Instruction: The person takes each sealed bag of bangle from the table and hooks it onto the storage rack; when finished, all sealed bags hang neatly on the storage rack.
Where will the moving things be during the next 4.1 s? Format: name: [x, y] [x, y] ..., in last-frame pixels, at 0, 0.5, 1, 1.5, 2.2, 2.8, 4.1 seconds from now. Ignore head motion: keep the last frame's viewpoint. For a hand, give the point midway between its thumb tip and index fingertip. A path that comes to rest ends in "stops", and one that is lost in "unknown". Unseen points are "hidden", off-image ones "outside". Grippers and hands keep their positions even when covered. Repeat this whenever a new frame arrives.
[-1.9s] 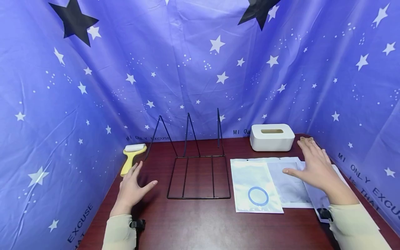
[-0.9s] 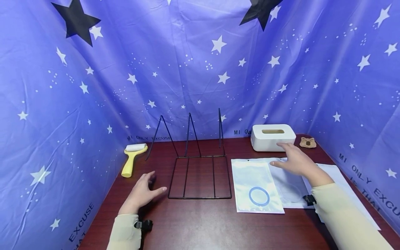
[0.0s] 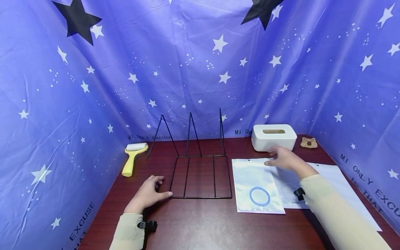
sealed bag with blue bangle: [256, 184] [256, 184] [256, 185] [255, 186] [256, 180] [258, 174] [266, 167]
left hand: [170, 187] [172, 190] [173, 193] stops
right hand: [270, 157] [267, 160] [267, 162] [269, 165] [275, 158] [279, 152] [293, 147]

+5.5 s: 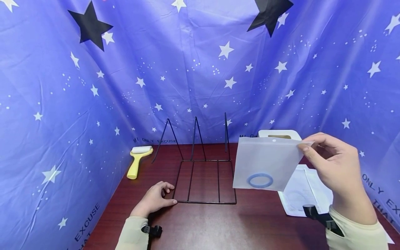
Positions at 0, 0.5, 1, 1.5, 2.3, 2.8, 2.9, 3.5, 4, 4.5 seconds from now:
sealed bag with blue bangle: [265, 164] [257, 171] [248, 172] [237, 176] [227, 178] [222, 180] [220, 181] [212, 180] [208, 181] [200, 180]
left hand: [177, 197] [177, 197] [177, 197] [178, 197] [176, 195] [178, 192] [180, 193] [196, 200] [197, 200] [189, 195]
right hand: [306, 146] [291, 150] [280, 151] [266, 155] [254, 157] [248, 159] [246, 159] [239, 160] [234, 163] [227, 168]

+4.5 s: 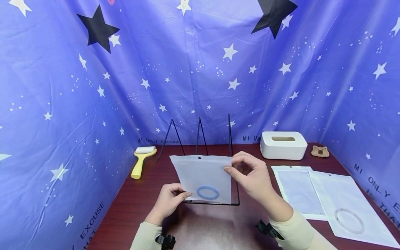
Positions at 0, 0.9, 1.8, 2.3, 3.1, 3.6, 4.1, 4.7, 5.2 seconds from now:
sealed bag with blue bangle: [204, 180] [188, 178] [175, 179] [171, 178] [166, 179] [164, 179] [166, 174] [168, 167] [169, 160]
left hand: [193, 195] [179, 195] [168, 195] [162, 195] [157, 196] [156, 196] [155, 191] [156, 184] [159, 179]
right hand: [231, 168] [213, 171] [198, 171] [194, 172] [188, 172] [186, 172] [188, 166] [189, 158] [190, 151]

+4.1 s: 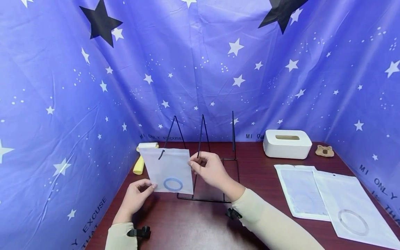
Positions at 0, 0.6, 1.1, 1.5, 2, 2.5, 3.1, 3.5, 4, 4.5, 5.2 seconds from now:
sealed bag with blue bangle: [169, 171] [170, 164] [171, 157] [173, 152] [175, 148] stops
left hand: [157, 187] [158, 181] [161, 175] [163, 170] [165, 165] [164, 165] [164, 165] [163, 165] [163, 167] [162, 170] [176, 182]
right hand: [191, 164] [192, 156] [192, 148] [193, 144] [195, 138] [195, 138] [194, 139] [195, 140] [205, 144] [227, 152] [267, 150]

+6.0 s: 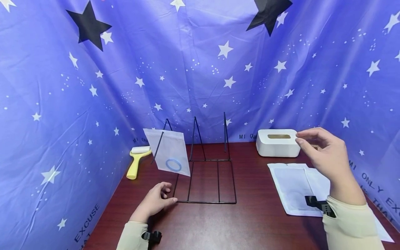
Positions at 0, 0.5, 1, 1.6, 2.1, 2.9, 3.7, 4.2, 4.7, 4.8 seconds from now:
right hand: [304, 138] [314, 137] [306, 142] [301, 151] [302, 161] [303, 165] [302, 164] [300, 166] [293, 166] [292, 166]

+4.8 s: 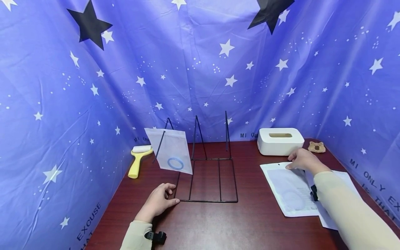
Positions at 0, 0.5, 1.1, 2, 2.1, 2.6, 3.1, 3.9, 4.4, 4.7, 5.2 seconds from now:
sealed bag with pale clear bangle: [291, 188] [291, 188] [291, 189] [283, 187] [282, 187] [275, 186] [275, 183] [288, 168] [288, 173] [287, 167] [288, 167]
right hand: [294, 165] [295, 166] [297, 166] [290, 157] [288, 155] [288, 151] [292, 155] [309, 148] [309, 149] [312, 146] [323, 144]

